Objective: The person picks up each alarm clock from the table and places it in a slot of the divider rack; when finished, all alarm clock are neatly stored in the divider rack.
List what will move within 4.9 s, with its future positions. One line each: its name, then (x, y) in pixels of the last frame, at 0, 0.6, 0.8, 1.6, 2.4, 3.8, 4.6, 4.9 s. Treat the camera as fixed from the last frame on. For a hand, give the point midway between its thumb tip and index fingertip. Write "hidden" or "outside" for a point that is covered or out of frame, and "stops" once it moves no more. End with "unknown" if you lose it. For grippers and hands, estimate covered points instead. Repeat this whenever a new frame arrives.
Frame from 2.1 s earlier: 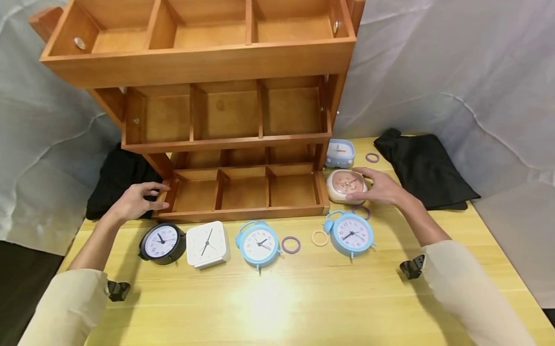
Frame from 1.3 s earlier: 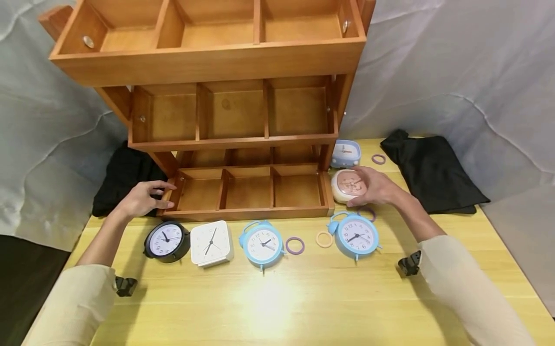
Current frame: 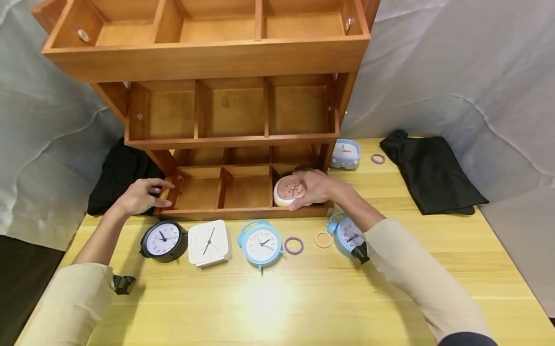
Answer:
light blue square alarm clock: (345, 153) (345, 153) (345, 153) (346, 154) (347, 153) (245, 187) stops
right hand: (292, 191) (294, 188) (295, 188) (350, 157) (351, 151) (244, 186) (244, 187) (237, 187)

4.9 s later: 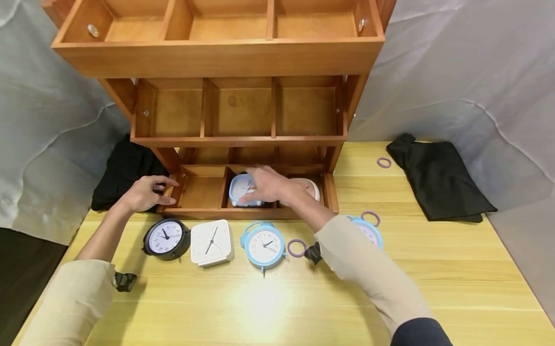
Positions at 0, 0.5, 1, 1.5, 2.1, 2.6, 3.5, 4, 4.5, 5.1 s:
white square alarm clock: (212, 242) (211, 243) (212, 243) (199, 184) (196, 193) stops
blue twin-bell alarm clock: (265, 245) (265, 245) (265, 245) (265, 245) (265, 245) (265, 245) (265, 246) (263, 247) (261, 248) (304, 113)
right hand: (242, 187) (218, 245) (216, 244) (204, 189) (199, 192) (200, 193) (266, 245) (254, 251) (255, 246) (296, 113)

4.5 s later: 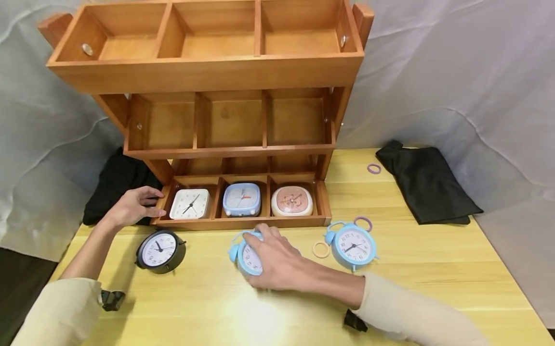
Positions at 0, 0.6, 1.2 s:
blue twin-bell alarm clock: (255, 256) (293, 122) (298, 116)
right hand: (249, 254) (285, 123) (289, 114)

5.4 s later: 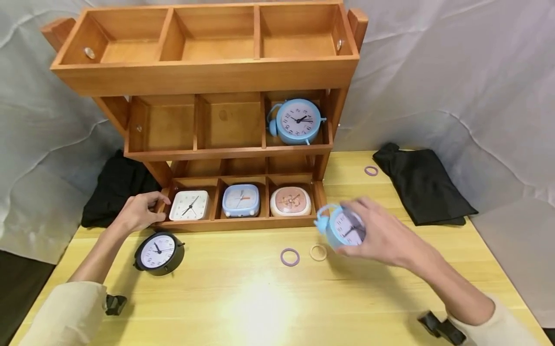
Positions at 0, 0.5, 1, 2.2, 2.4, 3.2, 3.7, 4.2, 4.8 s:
blue twin-bell alarm clock: (348, 229) (242, 128) (223, 117) (229, 125) stops
black twin-bell alarm clock: (160, 253) (160, 253) (160, 253) (160, 253) (160, 253) (157, 255) (165, 268) (169, 188) (158, 119)
right hand: (336, 225) (234, 128) (215, 117) (210, 123) (174, 198) (154, 258) (163, 274) (163, 191) (149, 115)

